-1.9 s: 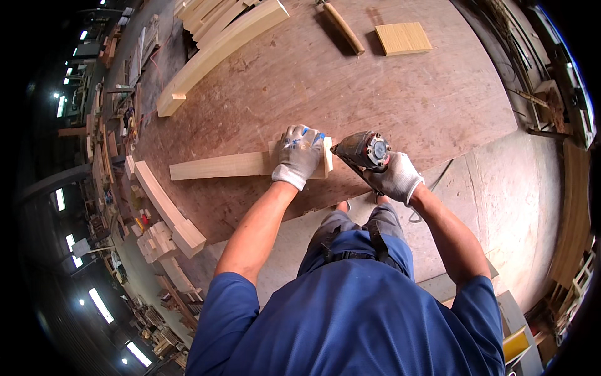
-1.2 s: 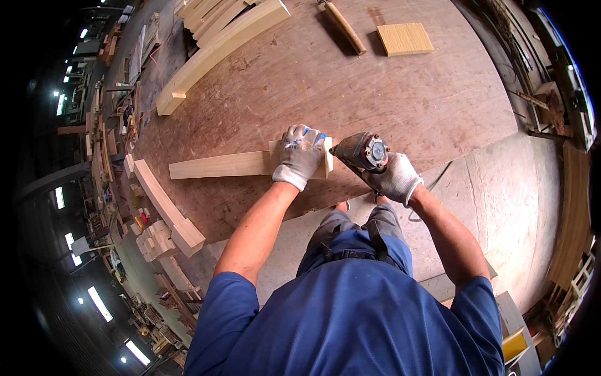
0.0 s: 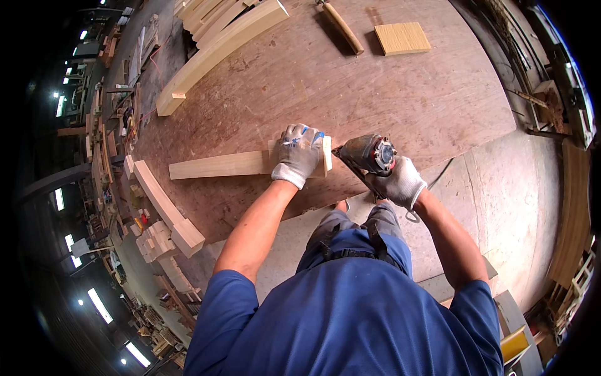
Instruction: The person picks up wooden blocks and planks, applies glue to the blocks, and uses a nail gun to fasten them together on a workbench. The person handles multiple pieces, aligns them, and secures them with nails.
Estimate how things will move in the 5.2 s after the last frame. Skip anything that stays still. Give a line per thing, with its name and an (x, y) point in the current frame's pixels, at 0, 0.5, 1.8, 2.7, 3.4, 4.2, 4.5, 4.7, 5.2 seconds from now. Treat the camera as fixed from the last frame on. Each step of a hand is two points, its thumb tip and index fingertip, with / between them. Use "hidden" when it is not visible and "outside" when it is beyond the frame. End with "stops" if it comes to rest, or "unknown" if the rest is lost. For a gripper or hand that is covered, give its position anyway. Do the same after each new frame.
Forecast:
pneumatic nail gun: (367, 156) (366, 171) (365, 171) (375, 162) (324, 107) (249, 127) (249, 129) stops
curved wooden plank with end block: (251, 164) (250, 163) (251, 164) (250, 164) (223, 170) stops
left hand: (319, 137)/(315, 134) (296, 139)/(292, 135) (297, 138)/(294, 135) (298, 140)/(295, 136) (316, 135)/(313, 130) (312, 117)/(316, 113) (312, 120)/(313, 118) (312, 122)/(311, 118) (320, 123)/(315, 121)
right hand: (368, 176)/(373, 171) (367, 191)/(371, 185) (367, 190)/(371, 182) (373, 184)/(375, 176) (324, 135)/(331, 125) (251, 139)/(262, 128) stops

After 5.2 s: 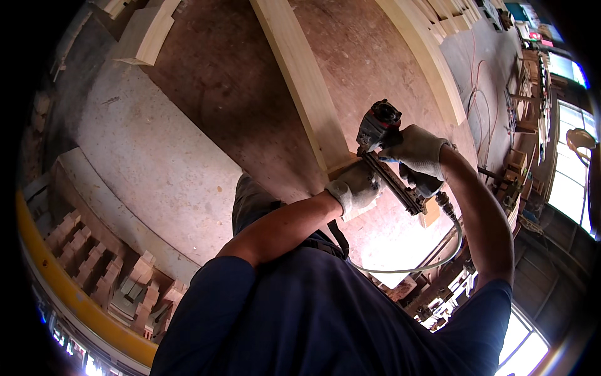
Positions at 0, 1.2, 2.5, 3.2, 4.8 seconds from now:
pneumatic nail gun: (386, 145) (370, 147) (379, 228) (376, 223) (373, 229)
curved wooden plank with end block: (309, 94) (314, 95) (265, 25) outside outside
curved wooden plank: (421, 45) (421, 45) (421, 45) (421, 45) (352, 57)
left hand: (377, 187)/(378, 181) (379, 198)/(386, 186) (286, 153)/(306, 147) (341, 104)/(353, 86) (377, 50)/(345, 27)
right hand: (379, 154)/(390, 159) (366, 162)/(378, 161) (374, 236)/(379, 237) (372, 236)/(375, 238) (373, 238)/(373, 241)

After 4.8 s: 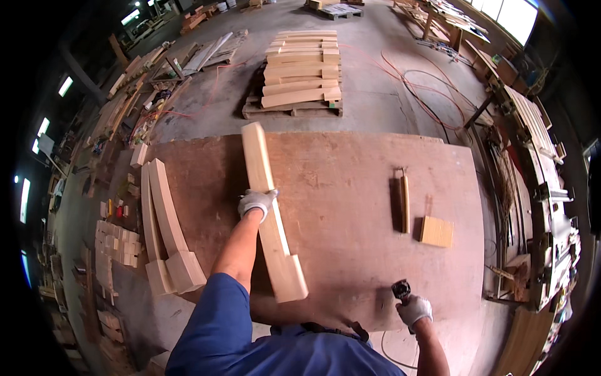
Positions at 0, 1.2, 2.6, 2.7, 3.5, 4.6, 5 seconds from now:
pneumatic nail gun: (403, 293) (434, 283) (442, 288) (442, 288) (442, 288) (442, 288) (438, 281)
curved wooden plank: (268, 212) (297, 249) (305, 255) (305, 255) (308, 255) (306, 255) (288, 245)
rectangular wooden block: (437, 232) (437, 232) (384, 281) (379, 282) (350, 269) (346, 267) (346, 264)
left hand: (276, 191)/(251, 196) (325, 275)/(332, 244) (340, 288)/(352, 257) (344, 294)/(357, 264) (348, 285)/(368, 252) (346, 288)/(367, 252) (301, 266)/(314, 235)
right hand: (398, 304)/(404, 304) (429, 296)/(438, 287) (398, 299)/(389, 284) (393, 299)/(383, 286) (389, 301)/(384, 304) (413, 298)/(419, 293) (431, 298)/(443, 280)

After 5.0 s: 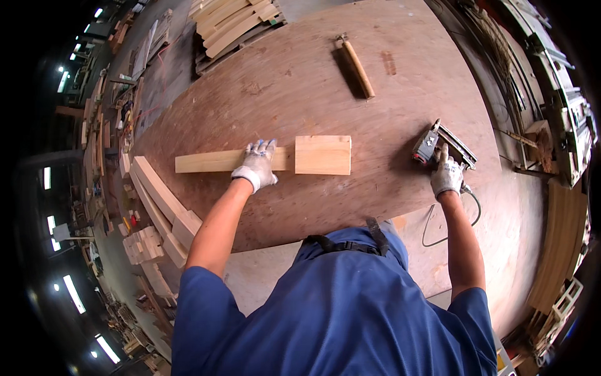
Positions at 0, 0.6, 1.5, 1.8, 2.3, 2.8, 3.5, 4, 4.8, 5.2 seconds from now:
pneumatic nail gun: (439, 147) (438, 163) (398, 238) (387, 232) (381, 224) (380, 223) (387, 229) (378, 247) (374, 245) (388, 248)
curved wooden plank: (258, 160) (262, 190) (275, 197) (275, 198) (275, 197) (275, 198) (274, 198) (270, 194) stops
rectangular wooden block: (323, 155) (323, 207) (329, 210) stops
left hand: (276, 175)/(275, 138) (268, 202)/(279, 180) (342, 196)/(336, 192) (342, 196)/(337, 193) (343, 196)/(337, 193) (342, 196)/(337, 193) (342, 196)/(337, 193) (321, 189)/(318, 183) stops
right hand: (440, 169)/(446, 145) (434, 181)/(444, 157) (393, 253)/(394, 248) (383, 245)/(385, 240) (381, 240)/(383, 233) (382, 239)/(382, 232) (384, 242)/(385, 235) (374, 261)/(376, 255) (371, 259)/(374, 251) (384, 262)/(383, 247)

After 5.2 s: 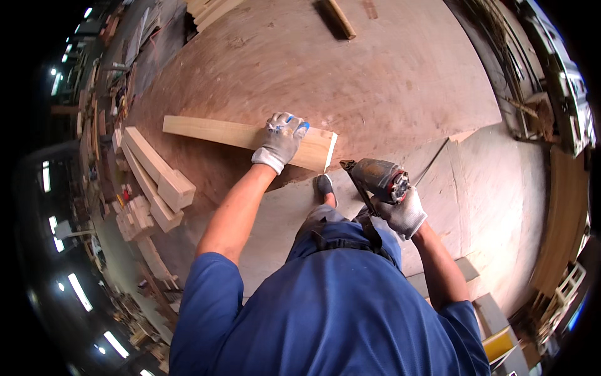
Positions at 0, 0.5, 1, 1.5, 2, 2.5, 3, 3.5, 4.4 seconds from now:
pneumatic nail gun: (378, 180) (374, 123) (280, 83) (264, 102) (266, 103) (262, 106) (257, 117) (257, 118) (420, 65)
curved wooden plank: (249, 136) (242, 132) (240, 130) (246, 127) (248, 126) (250, 125) (245, 123) (251, 121) (229, 128)
rectangular wooden block: (313, 149) (320, 144) (319, 140) (317, 139) (318, 139) (322, 138) (313, 140) (322, 138) (303, 144)
left hand: (304, 128)/(300, 123) (317, 125)/(312, 121) (326, 128)/(327, 125) (328, 116)/(328, 106) (330, 117)/(328, 104) (334, 115)/(332, 102) (325, 115)/(325, 105) (332, 121)/(335, 114) (337, 147)/(336, 137)
right hand: (375, 201)/(373, 185) (369, 148)/(370, 137) (283, 97)/(294, 95) (265, 114)/(276, 106) (267, 113)/(278, 105) (263, 114)/(274, 107) (259, 125)/(269, 116) (258, 127)/(270, 118) (413, 67)/(415, 64)

